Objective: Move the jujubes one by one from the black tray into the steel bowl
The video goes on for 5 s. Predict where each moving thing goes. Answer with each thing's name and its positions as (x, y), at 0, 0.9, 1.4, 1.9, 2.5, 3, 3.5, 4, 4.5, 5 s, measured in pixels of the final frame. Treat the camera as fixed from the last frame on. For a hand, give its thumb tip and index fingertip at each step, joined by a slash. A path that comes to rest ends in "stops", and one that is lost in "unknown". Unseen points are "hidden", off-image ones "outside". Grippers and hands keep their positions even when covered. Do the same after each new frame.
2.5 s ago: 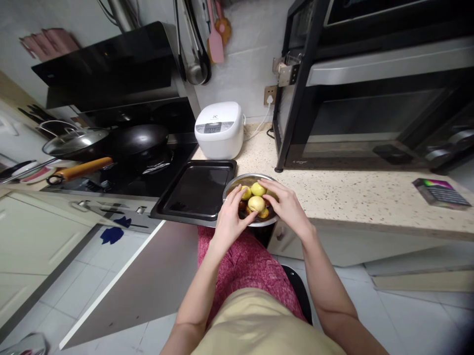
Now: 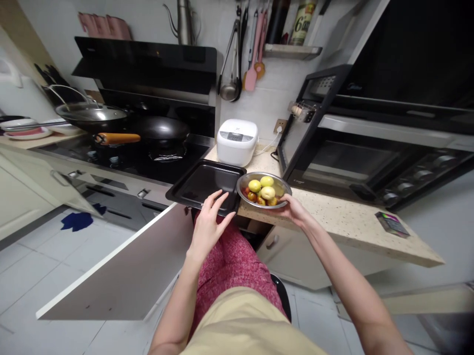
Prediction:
steel bowl: (264, 190) hidden hidden (224, 179) (222, 176) (225, 176) (228, 173) (230, 169) (232, 165) (261, 172)
large yellow oval fruit: (267, 193) hidden hidden (219, 195) (219, 194) (212, 200) stops
large yellow oval fruit: (255, 185) hidden hidden (212, 188) (211, 187) (205, 191) stops
large yellow oval fruit: (267, 181) hidden hidden (219, 180) (216, 178) (216, 183) stops
left hand: (232, 213)/(231, 194) (222, 209)/(213, 185) (218, 212)/(218, 189) stops

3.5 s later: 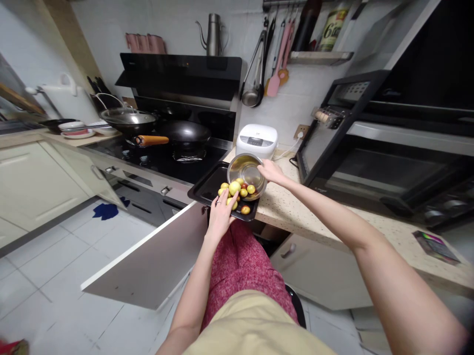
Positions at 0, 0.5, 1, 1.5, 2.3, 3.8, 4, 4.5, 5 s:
steel bowl: (247, 177) (249, 173) (251, 169) (281, 177) hidden (282, 209) stops
dark red mottled jujube: (245, 210) (245, 210) (245, 210) (245, 210) (257, 201) (298, 202) (291, 204) (288, 207) (288, 207)
left hand: (236, 214)/(237, 193) (235, 214)/(237, 193) (235, 214)/(237, 194) (238, 216)/(237, 194) (247, 206)/(255, 203) (285, 225)/(287, 208) (286, 234)/(291, 217) (288, 238)/(294, 220) (279, 229)/(284, 213)
right hand: (259, 167)/(255, 166) (259, 165)/(255, 158) (261, 163)/(256, 154) (299, 179)/(296, 172) unknown

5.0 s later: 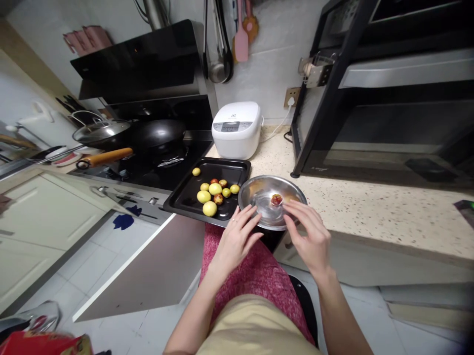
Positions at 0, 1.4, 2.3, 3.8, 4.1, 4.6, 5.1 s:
yellow and brown mottled jujube: (218, 199) (264, 196) stops
green jujube: (235, 189) hidden hidden (245, 188) (261, 200) stops
yellow-green speckled jujube: (226, 192) (226, 192) (226, 192) (226, 192) (226, 192) (226, 192) (235, 188)
left hand: (260, 234)/(264, 214) (265, 201)/(265, 193) (256, 191)/(262, 187) (247, 192)/(249, 185) (261, 204)/(263, 200) (258, 203)/(260, 197) (229, 192)/(237, 186)
right hand: (288, 216)/(283, 206) (308, 210)/(295, 197) stops

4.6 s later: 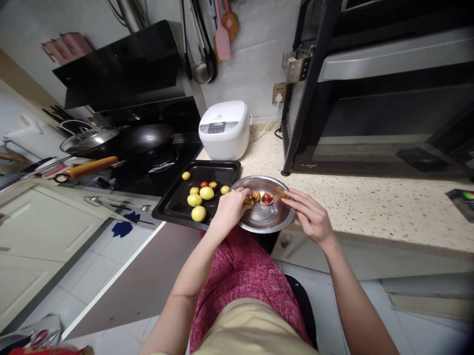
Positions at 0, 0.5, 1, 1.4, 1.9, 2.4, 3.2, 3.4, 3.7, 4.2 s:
yellow-green speckled jujube: (224, 189) (225, 190) (223, 195) (222, 192) (260, 200) (269, 213) stops
yellow jujube: (186, 176) (186, 176) (186, 176) (186, 176) (186, 176) (186, 176) (188, 175) (188, 174) (188, 178) (214, 177)
left hand: (248, 204)/(249, 199) (219, 195)/(227, 188) (222, 196)/(228, 192) (223, 195)/(228, 192) (260, 206)/(261, 198) (267, 216)/(273, 210) (200, 174)/(204, 166) (187, 176)/(193, 171) (189, 181)/(193, 178) (220, 183)/(218, 175)

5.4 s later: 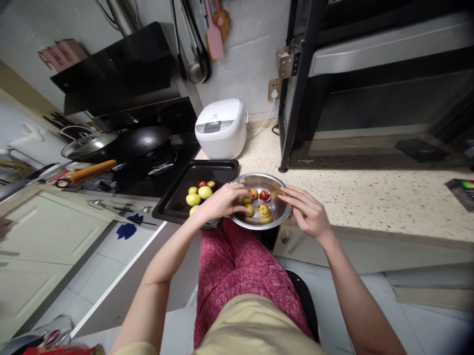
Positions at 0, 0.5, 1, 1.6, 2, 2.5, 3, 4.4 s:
red and yellow jujube: (211, 184) (212, 182) (215, 177) (255, 197) (259, 198) (261, 202) (270, 204) (270, 204)
red jujube: (202, 183) (202, 183) (202, 183) (202, 183) (202, 183) (202, 183) (202, 183) (215, 184)
left hand: (248, 209)/(251, 201) (213, 188)/(212, 184) (217, 184)/(218, 179) (259, 203)/(260, 198) (261, 205)/(266, 199) (258, 207)/(267, 203) (259, 202)/(268, 201) (217, 191)/(219, 185)

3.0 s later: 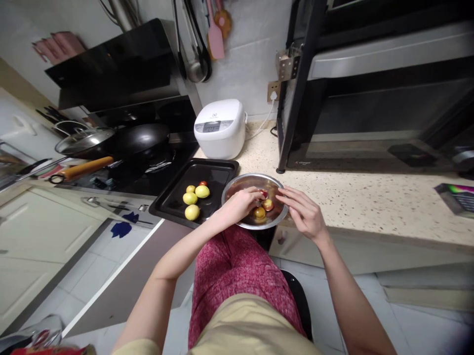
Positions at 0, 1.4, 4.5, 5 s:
red jujube: (203, 183) (214, 184) (252, 202) (252, 202)
yellow jujube: (190, 189) (190, 189) (216, 191) (225, 196)
left hand: (257, 202)/(266, 201) (215, 190)/(217, 185) (220, 197)/(220, 187) (252, 219)/(257, 207)

